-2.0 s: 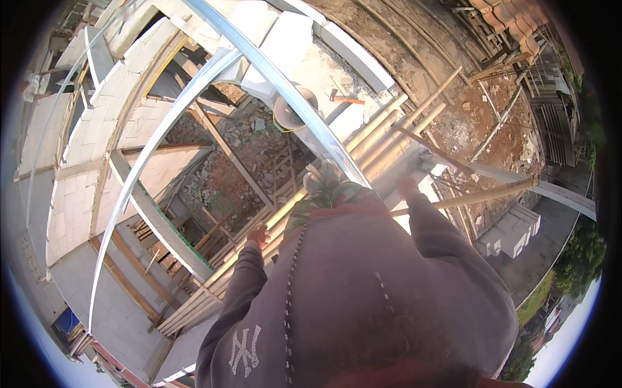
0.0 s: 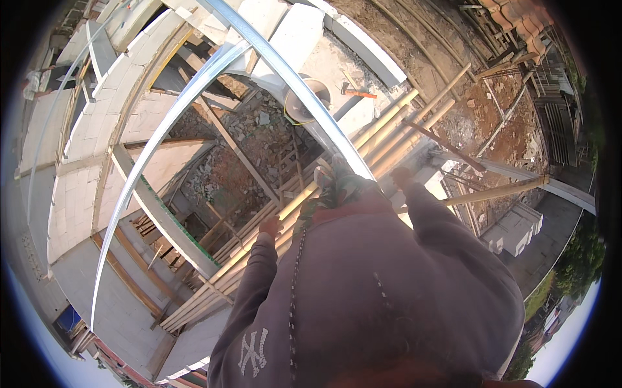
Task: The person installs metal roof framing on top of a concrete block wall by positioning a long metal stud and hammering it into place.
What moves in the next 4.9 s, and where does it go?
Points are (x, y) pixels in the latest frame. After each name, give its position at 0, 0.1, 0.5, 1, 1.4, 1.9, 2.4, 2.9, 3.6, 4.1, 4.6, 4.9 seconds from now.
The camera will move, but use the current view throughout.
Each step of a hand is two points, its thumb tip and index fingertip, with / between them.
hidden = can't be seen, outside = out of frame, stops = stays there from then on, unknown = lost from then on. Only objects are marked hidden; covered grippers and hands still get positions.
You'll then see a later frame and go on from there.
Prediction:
hatchet hammer with orange handle: (358, 93) (358, 93) (358, 93) (358, 93) (358, 93) (358, 93) (358, 93) (376, 100) (387, 78) (356, 144) (309, 167) (321, 157)
left hand: (281, 226)/(279, 220) (279, 221)/(278, 220) (286, 221)/(283, 213) (298, 232)/(295, 230) (297, 233)/(295, 231) (297, 236)/(295, 233) (297, 247)/(296, 242) (291, 252)/(291, 248) (290, 246)/(290, 244) (307, 162)/(306, 163) (302, 144)/(303, 151) (315, 142)/(321, 149)
right hand: (394, 184)/(390, 178) (390, 186)/(385, 179) (376, 178)/(379, 172) (367, 164)/(376, 156) (355, 163)/(364, 163) (356, 143)/(362, 146) (338, 117)/(344, 119) (373, 105)/(377, 95) (394, 96)/(392, 101) (348, 173)/(347, 178) (361, 180)/(363, 180) (359, 180)/(358, 167)

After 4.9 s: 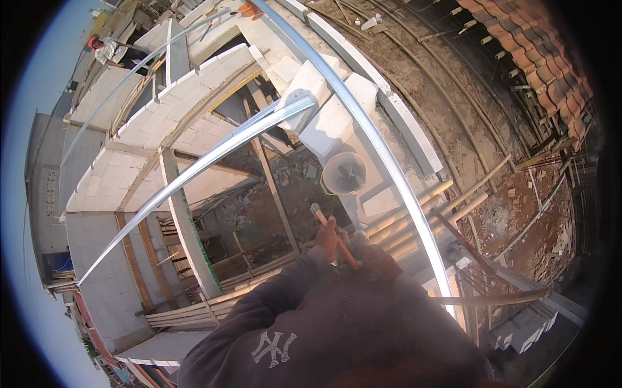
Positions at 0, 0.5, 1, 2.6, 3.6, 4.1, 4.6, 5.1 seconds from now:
hatchet hammer with orange handle: (332, 234) (375, 229) hidden hidden (207, 258) (190, 274) (176, 286) (157, 286)
left hand: (332, 218)/(337, 226) (324, 244)/(323, 244) (298, 295)/(296, 292) (323, 335)/(323, 331) (262, 343)/(260, 341) (177, 352)/(180, 351) (166, 361)/(167, 367) (162, 358)/(164, 368)
right hand: (362, 262)/(366, 250) (380, 245)/(385, 246) (415, 238)/(417, 239) (304, 219)/(307, 215) (212, 261)/(214, 257) (199, 283)/(201, 279) (180, 288)/(181, 284) (158, 288)/(159, 285)

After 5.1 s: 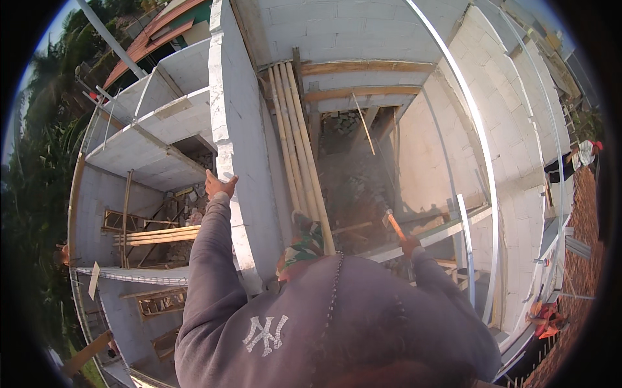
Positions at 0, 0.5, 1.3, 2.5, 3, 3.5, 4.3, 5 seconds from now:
hatchet hammer with orange handle: (396, 226) (398, 213) (348, 123) hidden (321, 46) (329, 27) outside (319, 42)
left hand: (235, 179)/(207, 171) (234, 162)/(217, 157) (226, 157)/(208, 164) (216, 64)/(201, 66) (234, 12)/(220, 6) outside outside outside
right hand: (399, 247)/(401, 246) (396, 235)/(398, 235) (349, 134)/(353, 136) (332, 94)/(337, 98) (317, 50)/(323, 56) (324, 30)/(328, 35) outside (312, 39)/(308, 43)

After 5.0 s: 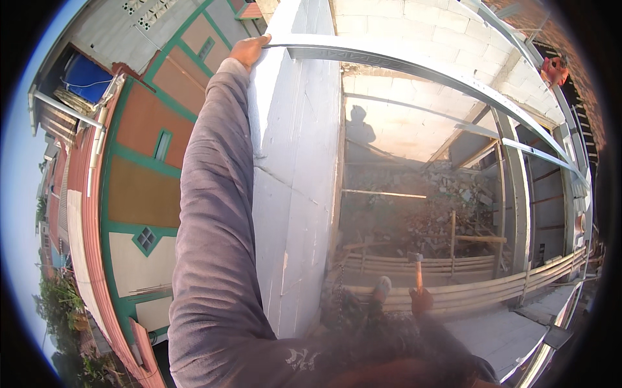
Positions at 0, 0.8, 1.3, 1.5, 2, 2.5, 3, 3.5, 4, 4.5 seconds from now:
hatchet hammer with orange handle: (419, 277) (417, 283) (422, 290) (421, 292) (430, 314) (422, 295) (428, 286) (469, 61) (292, 9) (284, 6)
long galvanized metal stud: (478, 89) (478, 89) (478, 89) (478, 89) (499, 94) (503, 114) (504, 123) (502, 125) (413, 97) (389, 94)
left hand: (269, 35)/(266, 43) (266, 33)/(270, 42) (268, 33)/(267, 42) (268, 31)/(265, 40) (233, 24)/(241, 33) (200, 61)/(206, 62) (218, 63)/(229, 72) (226, 76)/(229, 89) (216, 83)/(222, 99) (212, 83)/(223, 99)
right hand: (412, 289)/(416, 295) (410, 299)/(414, 304) (414, 304)/(417, 310) (412, 306)/(415, 312) (420, 325)/(422, 329) (414, 311)/(416, 315) (420, 303)/(423, 307) (478, 122)/(472, 104) (326, 19)/(332, 17) (315, 26)/(322, 24)

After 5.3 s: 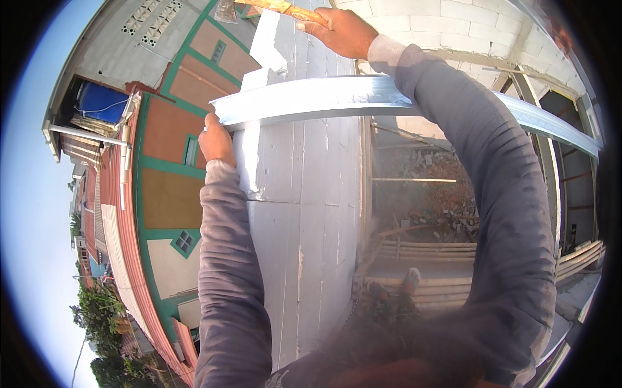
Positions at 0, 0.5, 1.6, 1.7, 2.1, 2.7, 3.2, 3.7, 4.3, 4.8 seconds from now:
hatchet hammer with orange handle: (275, 7) (293, 59) (296, 54) (285, 40) (274, 27) (290, 51) (275, 42) (253, 19) (289, 48) (276, 22)
long galvanized metal stud: (394, 95) (392, 97) (390, 95) (389, 95) (388, 93) (379, 92) (378, 95) (372, 96) (383, 95) (385, 94)
right hand: (308, 34)/(320, 35) (319, 58)/(328, 51) (322, 54)/(333, 46) (316, 44)/(329, 36) (309, 38)/(323, 33) (306, 48)/(322, 42) (295, 45)/(312, 39) (292, 39)/(305, 35) (316, 47)/(327, 40) (311, 38)/(326, 32)

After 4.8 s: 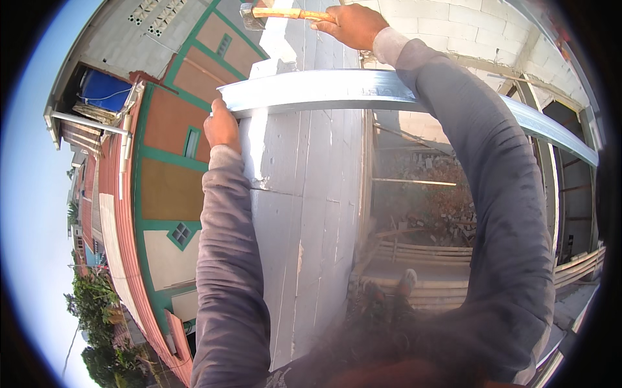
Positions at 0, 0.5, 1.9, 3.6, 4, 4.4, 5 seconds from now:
hatchet hammer with orange handle: (289, 14) (299, 39) (278, 41) (290, 42) (287, 14) (291, 18) (292, 26)
long galvanized metal stud: (395, 90) (395, 89) (386, 90) (381, 92) (394, 91) stops
right hand: (323, 31)/(338, 27) (327, 40)/(338, 34) (314, 43)/(324, 34) (308, 49)/(327, 45) (320, 36)/(335, 38) (322, 41)/(340, 39) (327, 46)/(345, 44)

